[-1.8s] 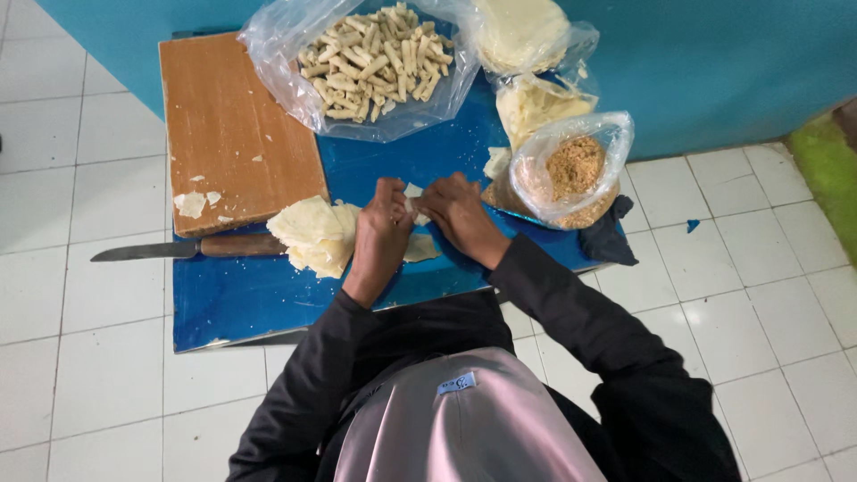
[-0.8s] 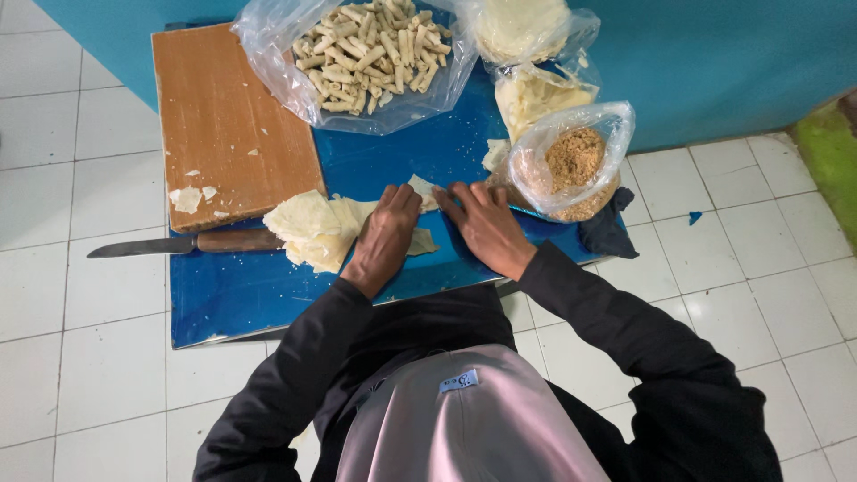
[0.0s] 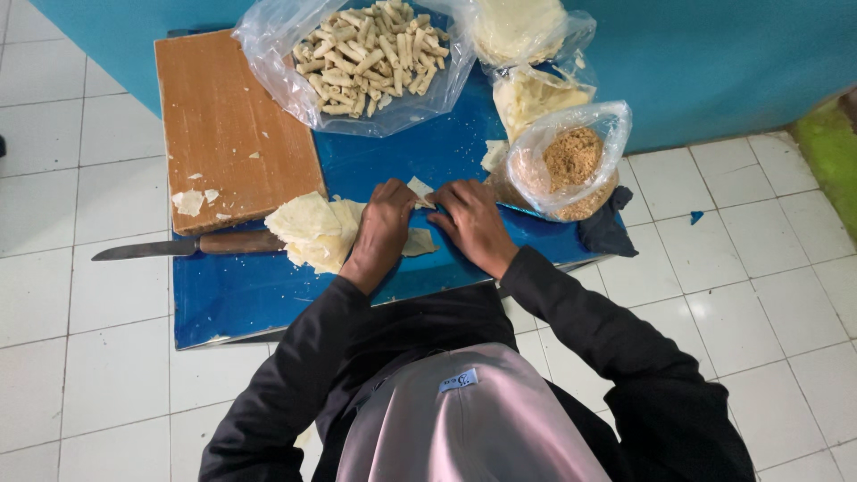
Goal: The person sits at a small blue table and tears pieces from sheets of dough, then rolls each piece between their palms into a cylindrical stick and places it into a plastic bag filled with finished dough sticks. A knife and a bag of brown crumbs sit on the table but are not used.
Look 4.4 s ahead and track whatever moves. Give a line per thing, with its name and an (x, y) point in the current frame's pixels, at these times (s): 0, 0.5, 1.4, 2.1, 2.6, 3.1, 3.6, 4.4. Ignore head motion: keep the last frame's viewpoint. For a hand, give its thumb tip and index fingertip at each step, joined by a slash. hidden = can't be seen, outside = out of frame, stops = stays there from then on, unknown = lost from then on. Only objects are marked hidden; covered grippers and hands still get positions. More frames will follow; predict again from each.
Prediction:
small dough wrapper piece: (420, 195) (420, 195) (418, 191) (413, 183) (393, 177) hidden hidden hidden
thin stack of pale yellow dough sheets: (357, 217) (357, 217) (357, 217) (357, 217) (357, 217) (345, 220) (403, 195) (408, 205)
left hand: (410, 202)/(416, 200) (415, 190)/(415, 190) (417, 197)/(414, 190) (400, 187)/(408, 172) (315, 195)/(317, 179) (339, 230)/(345, 222) (402, 228)/(400, 213) (418, 227)/(412, 228)
right hand: (431, 216)/(432, 201) (424, 195)/(431, 191) (427, 195)/(427, 189) (441, 197)/(422, 180) (406, 172)/(396, 156) (372, 235)/(380, 211) (433, 196)/(433, 194) (428, 222)/(431, 222)

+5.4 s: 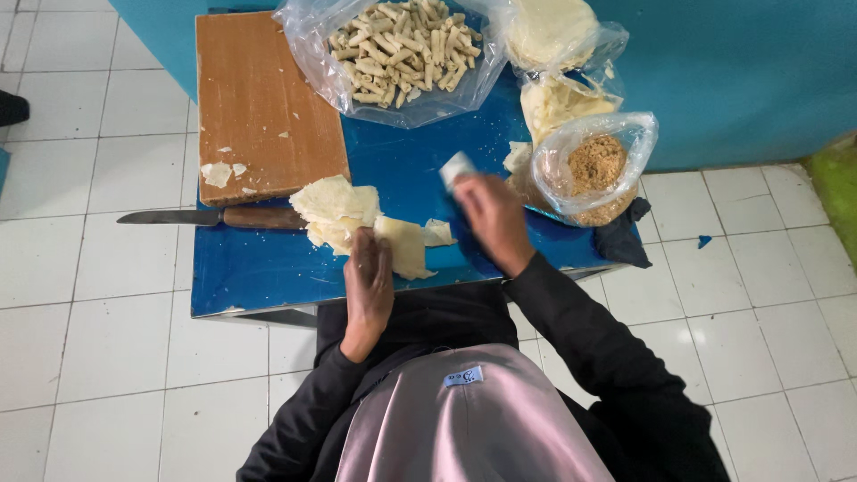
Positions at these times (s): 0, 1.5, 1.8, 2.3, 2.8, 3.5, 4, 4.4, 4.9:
small dough wrapper piece: (457, 171) (442, 190) (441, 193) (445, 197) stops
thin stack of pale yellow dough sheets: (400, 248) hidden hidden (376, 241) stops
torn dough scrap: (438, 233) (445, 209) (445, 212) (458, 204) hidden hidden hidden hidden hidden
left hand: (383, 243)/(381, 248) (424, 196)/(424, 204) (428, 206)/(422, 189) (444, 235)/(448, 207) (458, 243)/(456, 205) stops
right hand: (465, 194)/(463, 187) (447, 204)/(451, 202) (448, 202)/(467, 202) (474, 198)/(474, 189) (584, 110)/(557, 103) (601, 101)/(573, 95) (586, 100)/(558, 101) (465, 201)/(447, 191) (489, 176)/(469, 151)

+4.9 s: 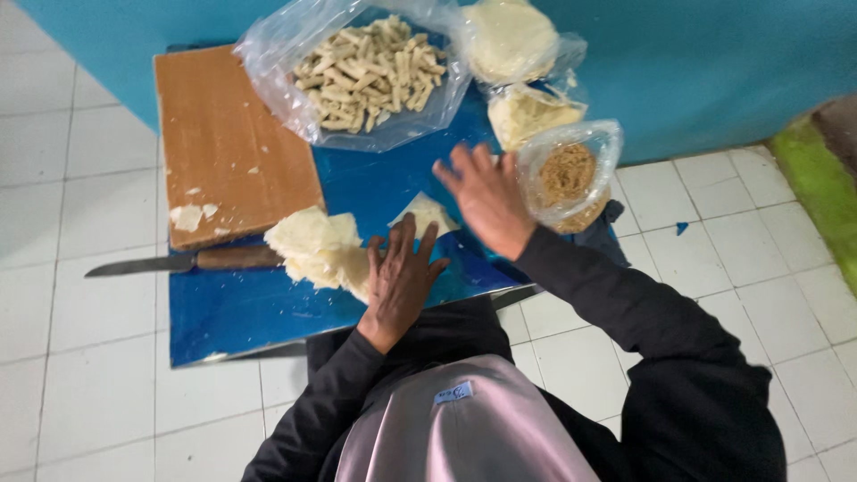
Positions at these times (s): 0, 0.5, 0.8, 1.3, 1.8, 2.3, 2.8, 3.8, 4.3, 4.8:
left hand: (444, 261)/(434, 223) (425, 237)/(417, 210) (402, 228)/(392, 208) (405, 226)/(399, 214) (413, 218)/(406, 199) (424, 237)/(424, 214) (418, 227)/(421, 216) (432, 232)/(425, 217) (420, 220)/(419, 218) (416, 226)/(416, 219)
right hand: (463, 189)/(441, 166) (552, 183)/(553, 180) (542, 169)/(545, 175) (449, 229)/(421, 215) (447, 245)/(424, 215) (467, 233)/(451, 218) (453, 227)/(445, 205) (448, 219)/(441, 198) (434, 218)/(434, 213) (429, 225)/(428, 215)

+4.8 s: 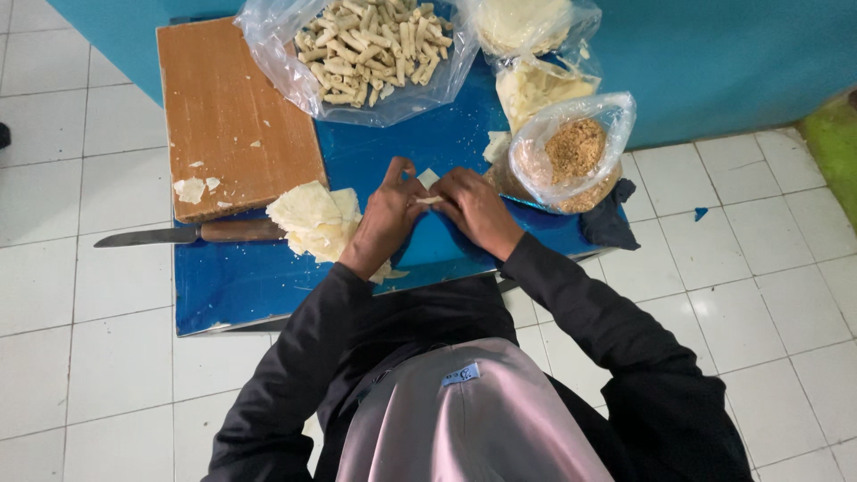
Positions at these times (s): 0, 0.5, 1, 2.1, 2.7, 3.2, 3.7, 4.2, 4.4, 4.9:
small dough wrapper piece: (428, 195) (426, 188) (428, 184) (424, 167) hidden hidden hidden hidden hidden hidden
thin stack of pale yellow dough sheets: (380, 269) (380, 269) (380, 269) (380, 269) (380, 269) (368, 251) (389, 238) (384, 220) stops
left hand: (422, 204)/(422, 197) (421, 197)/(418, 183) (423, 189)/(422, 180) (379, 180)/(394, 147) (285, 209)/(277, 191) (338, 258)/(332, 250) (382, 236)/(389, 222) (387, 228)/(392, 229) (391, 227)/(396, 228) (404, 230)/(399, 228)
right hand: (435, 203)/(435, 193) (433, 196)/(435, 189) (436, 189)/(435, 182) (444, 174)/(426, 157) (371, 114)/(367, 112) (378, 237)/(382, 218) (394, 213)/(393, 209) (397, 232)/(401, 215) (406, 219)/(406, 214) (410, 223)/(410, 218)

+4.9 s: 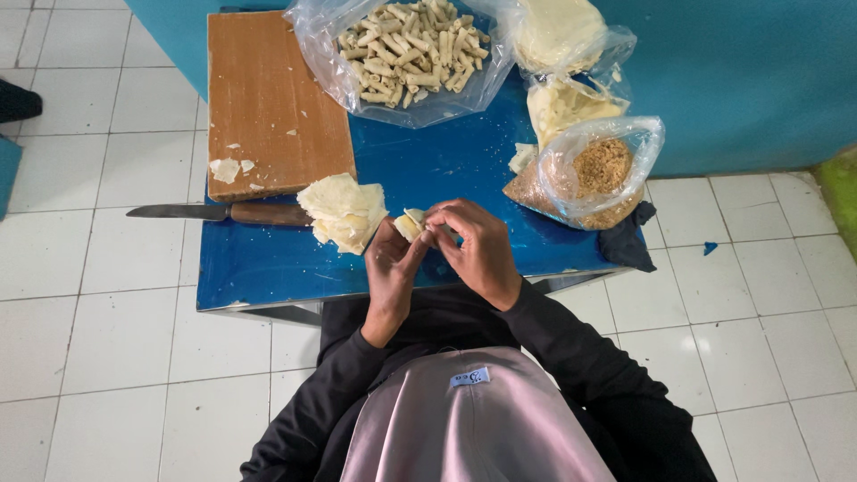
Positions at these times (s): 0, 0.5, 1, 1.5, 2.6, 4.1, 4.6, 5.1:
small dough wrapper piece: hidden (444, 202) (441, 204) (449, 212) stops
thin stack of pale yellow dough sheets: (411, 225) (407, 229) (395, 246) (394, 240) (394, 240) hidden hidden hidden
left hand: (424, 233)/(419, 230) (394, 236)/(387, 221) (385, 247)/(370, 239) (404, 243)/(401, 219) (445, 256)/(445, 227) (435, 232)/(420, 221) (429, 220)/(423, 212) (432, 215)/(434, 199)
right hand: (432, 226)/(433, 221) (466, 201)/(460, 203) (442, 220)/(445, 207) (471, 210)/(453, 194) (592, 111)/(583, 106) (603, 150)/(606, 154) (613, 164)/(614, 169) (449, 219)/(445, 215)

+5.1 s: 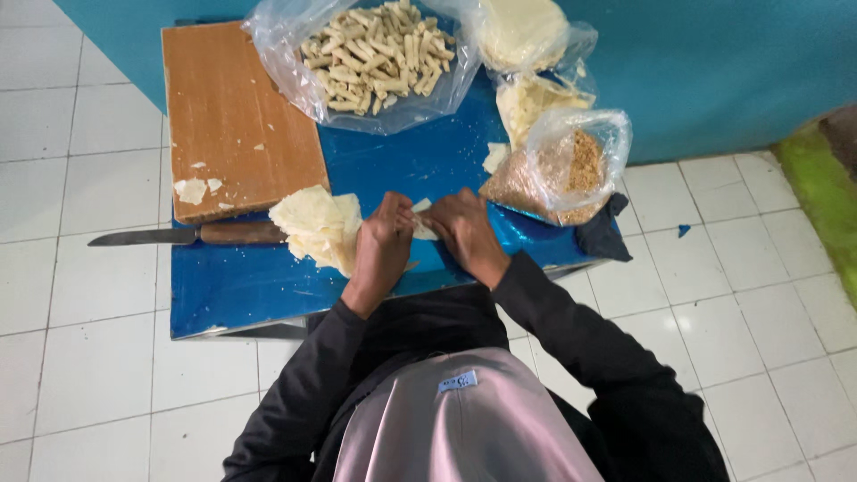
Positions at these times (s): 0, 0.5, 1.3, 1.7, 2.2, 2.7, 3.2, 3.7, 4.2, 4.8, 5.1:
left hand: (409, 219)/(409, 204) (415, 231)/(421, 212) (411, 226)/(422, 215) (430, 247)/(425, 223) (428, 243)/(426, 221) (426, 235)/(426, 222) (424, 250)/(429, 221) (421, 249)/(427, 218) (419, 211)/(420, 208) stops
right hand: (426, 222)/(421, 218) (471, 244)/(443, 218) (456, 235)/(450, 205) (452, 228)/(460, 226) (453, 235)/(455, 214) (456, 241)/(447, 232) (431, 238)/(431, 221) (433, 237)/(428, 202) (436, 213)/(438, 211) (431, 225)/(435, 218) (435, 216)/(436, 209)

